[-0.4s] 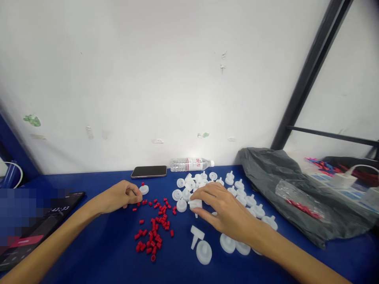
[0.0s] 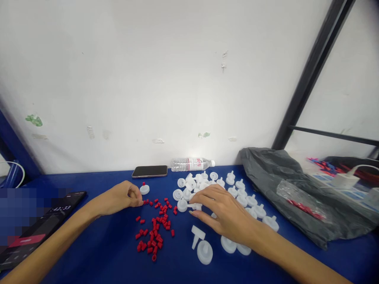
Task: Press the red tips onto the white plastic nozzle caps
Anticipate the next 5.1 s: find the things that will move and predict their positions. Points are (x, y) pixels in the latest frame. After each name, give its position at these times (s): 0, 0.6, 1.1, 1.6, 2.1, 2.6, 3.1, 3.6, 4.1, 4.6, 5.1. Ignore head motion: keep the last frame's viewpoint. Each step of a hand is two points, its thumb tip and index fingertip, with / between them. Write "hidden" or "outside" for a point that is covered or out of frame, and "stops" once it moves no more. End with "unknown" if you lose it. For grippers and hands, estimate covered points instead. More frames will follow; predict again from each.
white plastic nozzle cap: (196, 207) (193, 215) (194, 216) (184, 233) (175, 218) (136, 179) (131, 200) stops
white plastic nozzle cap: hidden hidden hidden hidden hidden (196, 203) (197, 205) (195, 205) (195, 204) (190, 209) (190, 215)
small red tip: (142, 203) (180, 213) (182, 214) hidden hidden hidden hidden hidden hidden (132, 194) (132, 194)
small red tip: hidden hidden hidden hidden hidden hidden hidden (149, 202) (163, 193) (181, 211) (182, 224)
left hand: (147, 201)/(140, 205) (184, 219)/(177, 217) (185, 215)/(182, 219) (196, 252)/(196, 228) (186, 227)/(184, 220) (145, 184)/(141, 176) (139, 189)/(136, 192) (145, 202)/(145, 206) (164, 195)/(166, 194) (177, 214)/(184, 212) (187, 230)/(184, 206)
right hand: (192, 213)/(190, 205) (189, 228)/(186, 213) (192, 225)/(188, 213) (187, 242)/(184, 233) (189, 234)/(182, 222) (197, 204)/(190, 199) (198, 207)/(191, 206) (199, 206)/(190, 206) (197, 211)/(189, 201) (191, 220)/(185, 205) (193, 223)/(186, 205)

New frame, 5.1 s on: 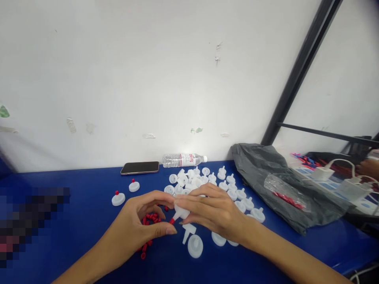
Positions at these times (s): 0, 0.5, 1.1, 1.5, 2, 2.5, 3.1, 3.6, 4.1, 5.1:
white plastic nozzle cap: (181, 211) (175, 228) (170, 232) (151, 186) (145, 186) (147, 189) stops
white plastic nozzle cap: hidden (186, 194) (186, 194) (186, 194) (186, 194) (185, 195) (187, 207) (181, 217) (181, 215) (181, 206)
small red tip: (172, 221) (173, 241) (171, 244) (160, 218) (152, 197) (146, 183) stops
left hand: (177, 227)/(175, 203) (183, 260)/(191, 226) (178, 259)/(182, 243) (160, 192)/(157, 192) (146, 183)/(149, 185) (142, 185)/(145, 183) (142, 191)/(143, 198) (171, 201)/(171, 206) (175, 209)/(176, 210) (174, 213)/(172, 200)
right hand: (184, 220)/(176, 201) (180, 233)/(172, 224) (180, 234)/(170, 232) (189, 199)/(182, 196) (186, 204)/(179, 202) (189, 201)/(183, 196) (188, 210)/(181, 204) (186, 213)/(182, 217) (186, 213)/(182, 215) (184, 215)/(177, 201)

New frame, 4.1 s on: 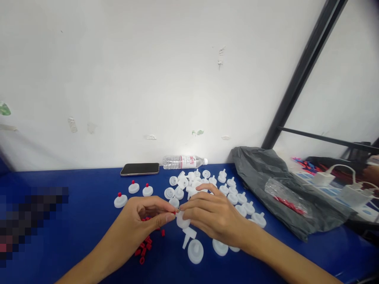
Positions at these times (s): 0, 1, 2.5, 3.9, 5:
white plastic nozzle cap: (183, 219) (184, 210) (137, 189) hidden (138, 196)
white plastic nozzle cap: hidden hidden (193, 191) (193, 190) (185, 217)
small red tip: (176, 212) (171, 213) hidden hidden (137, 189)
left hand: (176, 213)/(177, 214) (175, 216)/(173, 203) (150, 181)/(148, 185) (149, 196)/(147, 201) (179, 218)/(178, 215)
right hand: (187, 217)/(183, 219) (186, 218)/(178, 204) (199, 187)/(194, 186) (192, 200)/(195, 195) (182, 235)/(176, 216)

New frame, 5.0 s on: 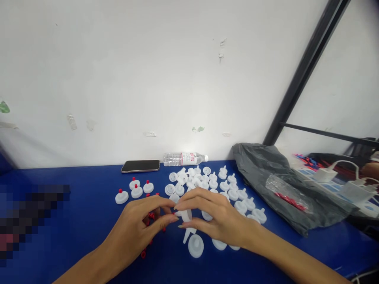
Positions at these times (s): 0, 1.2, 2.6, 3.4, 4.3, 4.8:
white plastic nozzle cap: (185, 213) (183, 221) hidden (114, 191) stops
white plastic nozzle cap: hidden hidden (195, 189) (198, 194) (185, 206) (186, 205)
small red tip: (174, 213) (171, 220) hidden (112, 185) stops
left hand: (178, 214)/(177, 211) (170, 223)/(173, 240) (111, 179)/(112, 185) (139, 192)/(146, 196) (167, 209)/(171, 205) (165, 211)/(174, 205)
right hand: (181, 230)/(176, 212) (180, 234)/(176, 219) (193, 194)/(186, 186) (191, 198)/(186, 191) (180, 221)/(182, 201) (180, 221)/(183, 202)

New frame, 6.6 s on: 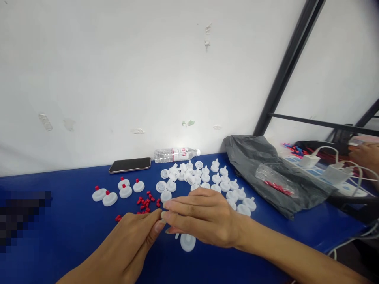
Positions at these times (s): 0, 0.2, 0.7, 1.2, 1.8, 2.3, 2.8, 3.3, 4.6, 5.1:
white plastic nozzle cap: (169, 216) (169, 217) (169, 220) (144, 182) (135, 188) stops
left hand: (158, 227)/(171, 228) (159, 227)/(167, 233) (159, 226)/(166, 244) (136, 185)/(134, 193) (127, 184)/(130, 187) (130, 186)/(134, 183) (132, 187)/(135, 181) (138, 196)/(129, 204) (143, 198)/(145, 196) (148, 202)/(144, 203)
right hand: (170, 228)/(164, 218) (168, 232)/(165, 216) (166, 235)/(163, 221) (173, 206)/(166, 199) (171, 215)/(178, 219) (168, 231)/(182, 227) (169, 225)/(185, 225) (169, 223)/(185, 226) (170, 227)/(185, 229) (170, 227)/(186, 229)

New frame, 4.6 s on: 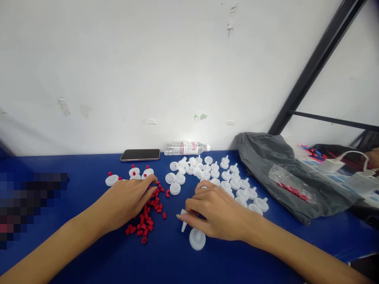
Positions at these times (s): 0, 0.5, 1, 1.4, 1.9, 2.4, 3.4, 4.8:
left hand: (153, 187)/(154, 185) (158, 191)/(153, 192) (155, 191)/(151, 193) (155, 191)/(150, 194) (155, 193)/(149, 195) (155, 192)/(150, 195) (156, 194)/(150, 197) (148, 192)/(148, 199)

